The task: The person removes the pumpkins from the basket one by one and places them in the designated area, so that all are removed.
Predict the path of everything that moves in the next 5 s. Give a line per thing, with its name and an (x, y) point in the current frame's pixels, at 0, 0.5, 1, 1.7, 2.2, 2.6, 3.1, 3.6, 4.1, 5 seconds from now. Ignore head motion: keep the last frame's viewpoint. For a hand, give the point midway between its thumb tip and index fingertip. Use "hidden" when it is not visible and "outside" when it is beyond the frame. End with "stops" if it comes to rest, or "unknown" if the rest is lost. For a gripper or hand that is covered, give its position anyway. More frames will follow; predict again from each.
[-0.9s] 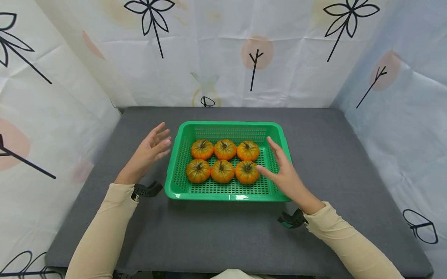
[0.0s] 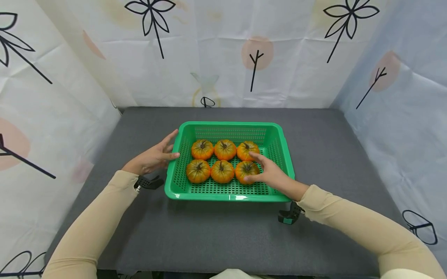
small orange pumpkin: (247, 173) (247, 173) (246, 173) (246, 177) (246, 177) (247, 176) (249, 174) (254, 163) (267, 147) (304, 129)
right hand: (246, 165) (245, 167) (244, 171) (243, 176) (242, 176) (243, 175) (246, 172) (251, 161) (266, 143) (304, 124)

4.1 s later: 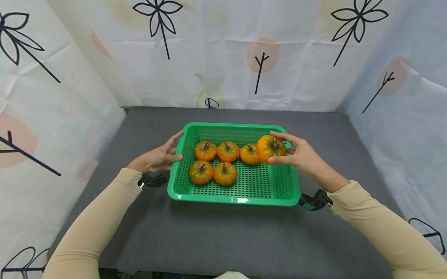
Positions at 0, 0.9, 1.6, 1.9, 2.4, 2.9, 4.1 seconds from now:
small orange pumpkin: (271, 150) (309, 132) (313, 142) (308, 149) (304, 156) stops
right hand: (269, 146) (309, 128) (313, 137) (307, 143) (302, 151) stops

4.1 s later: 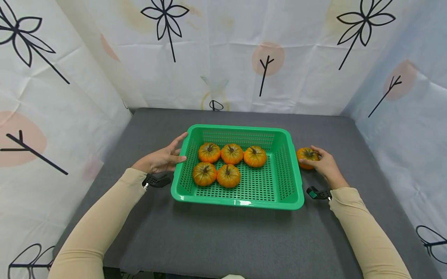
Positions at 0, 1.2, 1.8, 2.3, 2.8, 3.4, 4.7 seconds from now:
right hand: (306, 152) (317, 142) (317, 123) (279, 128) (240, 145) (225, 165) (225, 179)

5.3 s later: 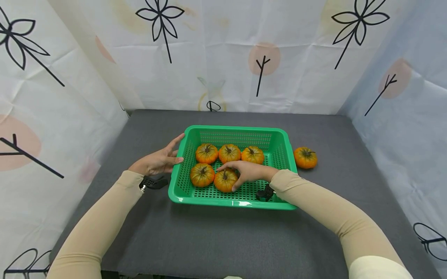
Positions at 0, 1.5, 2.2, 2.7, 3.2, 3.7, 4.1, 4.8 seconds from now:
small orange pumpkin: (226, 181) (238, 156) (276, 132) (300, 129) (317, 139) (333, 148) (337, 153) (332, 161)
right hand: (223, 181) (236, 155) (276, 130) (301, 128) (318, 136) (332, 143) (337, 148) (331, 157)

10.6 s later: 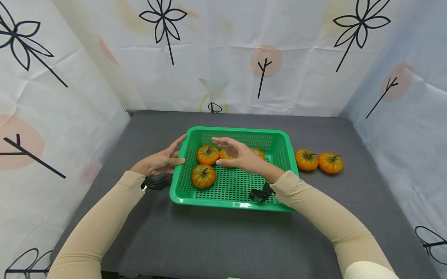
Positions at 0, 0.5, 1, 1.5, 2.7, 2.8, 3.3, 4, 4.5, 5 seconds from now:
small orange pumpkin: (203, 176) (203, 176) (203, 176) (204, 176) (203, 186) (204, 186) (205, 185) (206, 178) (210, 169) (225, 159)
right hand: (213, 150) (202, 163) (201, 172) (201, 175) (203, 184) (203, 184) (204, 182) (205, 176) (210, 168) (224, 158)

